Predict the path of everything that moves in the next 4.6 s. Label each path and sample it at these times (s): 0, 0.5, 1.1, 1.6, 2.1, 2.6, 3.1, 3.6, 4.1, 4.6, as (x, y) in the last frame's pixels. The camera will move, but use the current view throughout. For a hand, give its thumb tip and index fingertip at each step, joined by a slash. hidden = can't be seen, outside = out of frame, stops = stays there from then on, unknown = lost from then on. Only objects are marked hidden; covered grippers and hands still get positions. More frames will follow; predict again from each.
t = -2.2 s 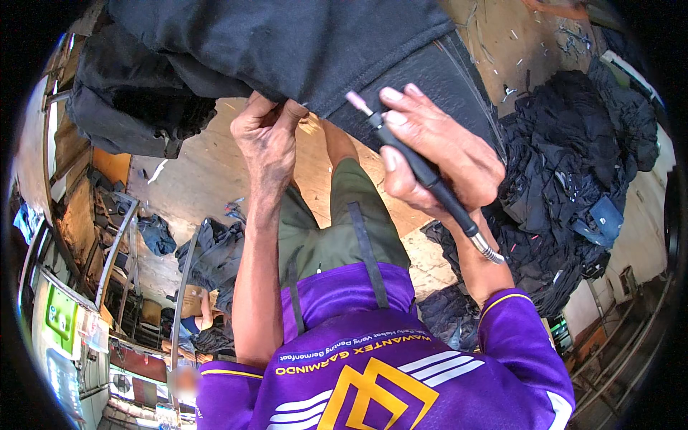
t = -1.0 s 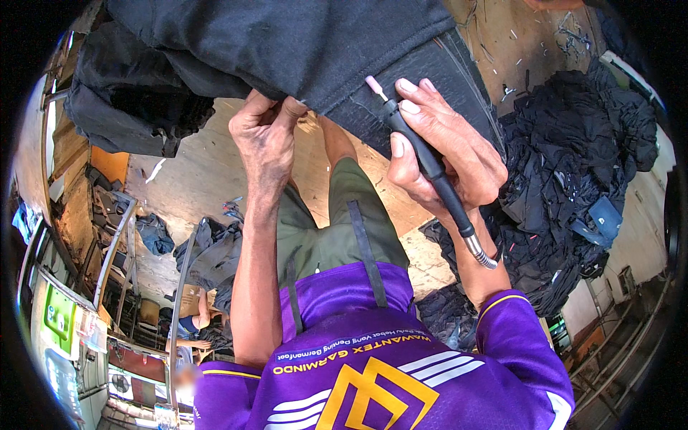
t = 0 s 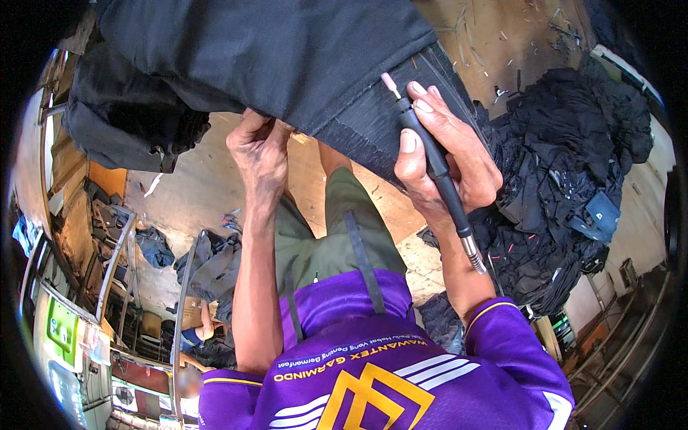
black rotary grinder handpiece with pink tip: (434, 161) (435, 162) (447, 155) (434, 164) (410, 183) (530, 189) (459, 102) (505, 143) (566, 180) (431, 147)
black denim shorts: (274, 54) (271, 49) (268, 47) (270, 52) (278, 53) (241, 9) outside (330, 32) (447, 136) (300, 21)
left hand: (288, 117)/(287, 100) (288, 112)/(286, 101) (287, 114)/(288, 104) (291, 116)/(291, 97) (292, 113)/(295, 93) (202, 151)/(189, 119) outside (165, 0)/outside (387, 19)/(357, 21) (278, 62)/(209, 23)
right hand: (405, 128)/(416, 102) (404, 126)/(416, 101) (422, 113)/(435, 89) (405, 128)/(414, 102) (379, 152)/(380, 128) (539, 129)/(514, 95) (405, 34)/(449, 14) (471, 101)/(483, 89) (562, 129)/(575, 124) (378, 103)/(384, 78)

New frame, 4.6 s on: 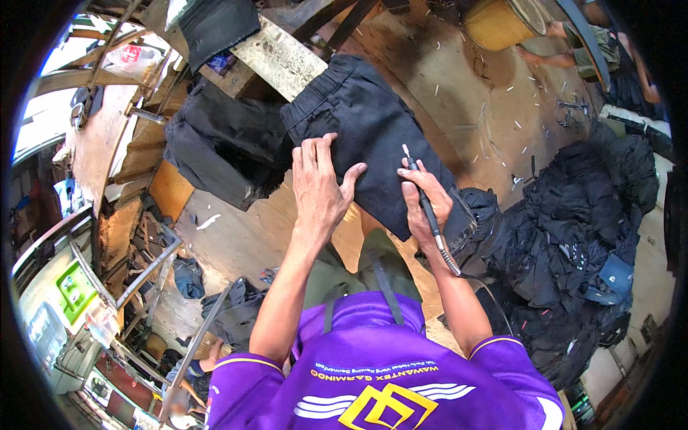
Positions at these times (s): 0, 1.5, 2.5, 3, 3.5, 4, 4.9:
black rotary grinder handpiece with pink tip: (426, 204) (377, 187) (380, 178) (381, 174) (383, 172) (441, 203) (378, 147)
black denim shorts: (371, 140) (356, 139) (359, 132) (359, 129) (358, 133) (374, 137) (335, 88)
left hand: (360, 157)/(334, 131) (341, 160)/(308, 129) (341, 163)/(305, 134) (341, 162)/(303, 137) (343, 162)/(307, 137) (357, 151)/(295, 81) (307, 81)/(285, 42)
right hand: (401, 182)/(404, 170) (357, 174)/(357, 157) (363, 168)/(363, 150) (366, 165)/(368, 145) (367, 159)/(368, 138) (416, 182)/(424, 169) (347, 145)/(370, 117)

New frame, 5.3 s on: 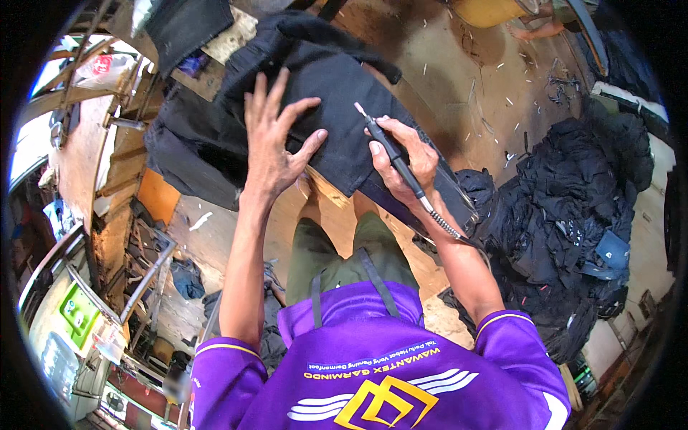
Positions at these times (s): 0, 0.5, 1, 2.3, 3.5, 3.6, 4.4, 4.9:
black rotary grinder handpiece with pink tip: (394, 158) (360, 174) (356, 175) (377, 185) (391, 193) (391, 193) (422, 199) (402, 215)
black denim shorts: (317, 102) (324, 111) (329, 119) (337, 126) hidden hidden (322, 125) (324, 135)
left hand: (326, 135)/(321, 105) (332, 161)/(323, 108) stops
right hand: (375, 145)/(379, 123) (346, 162)/(338, 145) (345, 163)/(335, 147) (367, 173)/(359, 156) (380, 180)/(372, 163) (380, 180)/(372, 163) (407, 186)/(406, 168) (390, 204)/(384, 191)

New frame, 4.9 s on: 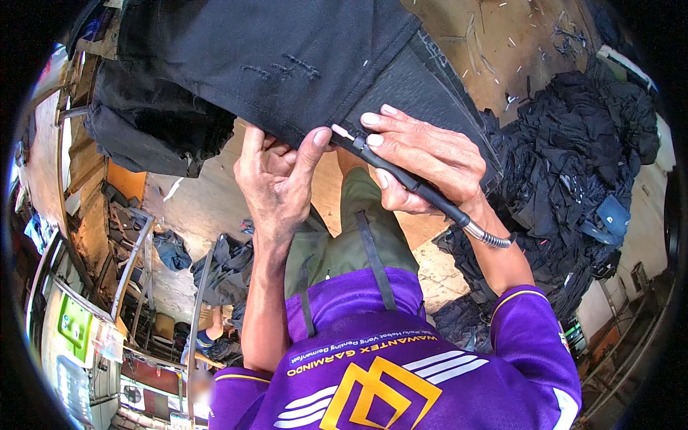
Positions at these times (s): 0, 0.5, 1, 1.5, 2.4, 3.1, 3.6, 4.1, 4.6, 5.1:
black rotary grinder handpiece with pink tip: (406, 178) (412, 172) (422, 165) (419, 168) (417, 166) (437, 142) (451, 133) (453, 129) (439, 146) (421, 164)
black denim shorts: (269, 59) (270, 58) (269, 56) (261, 51) (258, 48) (260, 50) (262, 46) (266, 50) stops
left hand: (322, 133)/(293, 103) (320, 130)/(289, 94) (318, 131)/(288, 100) (310, 140)/(292, 122) (295, 130)/(283, 124) (295, 128)/(288, 122) (301, 126)/(289, 122) stops
right hand: (385, 159)/(374, 140) (390, 151)/(384, 130) (398, 141)/(395, 116) (398, 143)/(395, 119) (390, 150)/(386, 123) (412, 120)/(416, 93) (429, 106)/(436, 78) (428, 102)/(434, 73) (413, 122)/(416, 94) (397, 145)/(390, 120)

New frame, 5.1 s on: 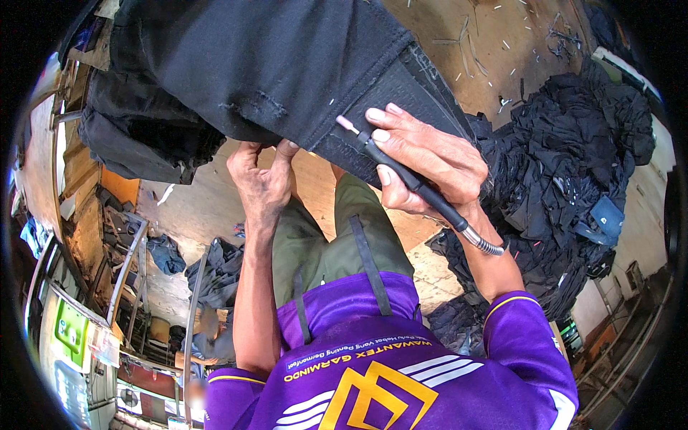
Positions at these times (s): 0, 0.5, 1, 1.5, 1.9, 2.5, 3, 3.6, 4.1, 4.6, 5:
black rotary grinder handpiece with pink tip: (409, 178) (445, 156) (381, 158) (353, 164) (359, 168) (416, 155) (463, 190) (438, 263) (462, 297) (444, 285) (366, 325)
black denim shorts: (258, 64) (255, 63) (281, 59) (280, 62) (285, 63) (278, 58) (264, 12) (316, 35) (494, 199) (279, 258) (127, 135)
left hand: (292, 138)/(281, 131) (294, 152)/(275, 141) (307, 125)/(298, 20) (297, 134)/(288, 13) (298, 138)/(288, 15) (293, 116)/outside outside outside (454, 252)/(460, 231) (296, 295)/(297, 283) (70, 146)/(55, 129)
right hand: (385, 159)/(378, 135) (422, 133)/(427, 106) (349, 134)/(339, 106) (330, 144)/(312, 124) (339, 152)/(322, 128) (384, 125)/(376, 92) (480, 133)/(460, 114) (466, 243)/(464, 231) (485, 282)/(485, 267) (454, 272)/(454, 255) (366, 314)/(369, 293)

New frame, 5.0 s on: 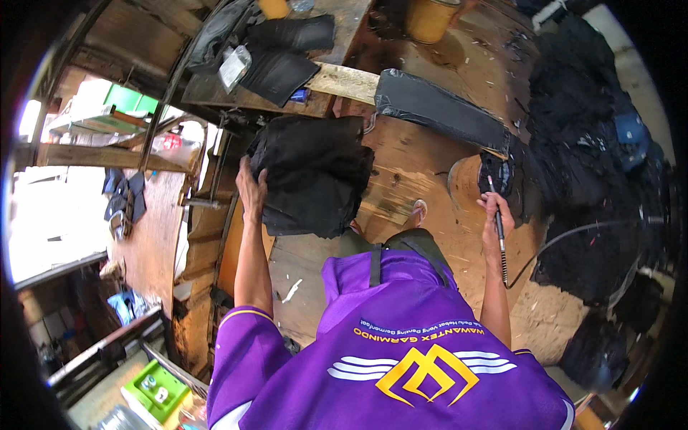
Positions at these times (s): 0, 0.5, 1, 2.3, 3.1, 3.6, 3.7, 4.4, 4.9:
black rotary grinder handpiece with pink tip: (498, 217) (491, 274) (524, 199) (454, 129) (474, 119) (474, 110) (458, 111) (434, 112) (435, 111)
black denim shorts: hidden hidden (523, 165) (440, 114) (430, 116) (423, 114) (425, 115) (424, 107) (423, 108)
left hand: (265, 168)/(247, 156) (382, 225)/(382, 212) (461, 196)/(458, 192) (368, 77)/(394, 68) (372, 97)/(367, 80) (407, 107)/(392, 80) (406, 110)/(390, 82) (407, 104)/(386, 80) (405, 104)/(384, 80)
right hand: (491, 199)/(487, 194) (491, 257)/(487, 251) (517, 183)/(527, 183) (431, 118)/(441, 110) (462, 107)/(472, 100) (463, 100)/(466, 94) (444, 104)/(445, 95) (423, 112)/(420, 97) (428, 110)/(422, 98)

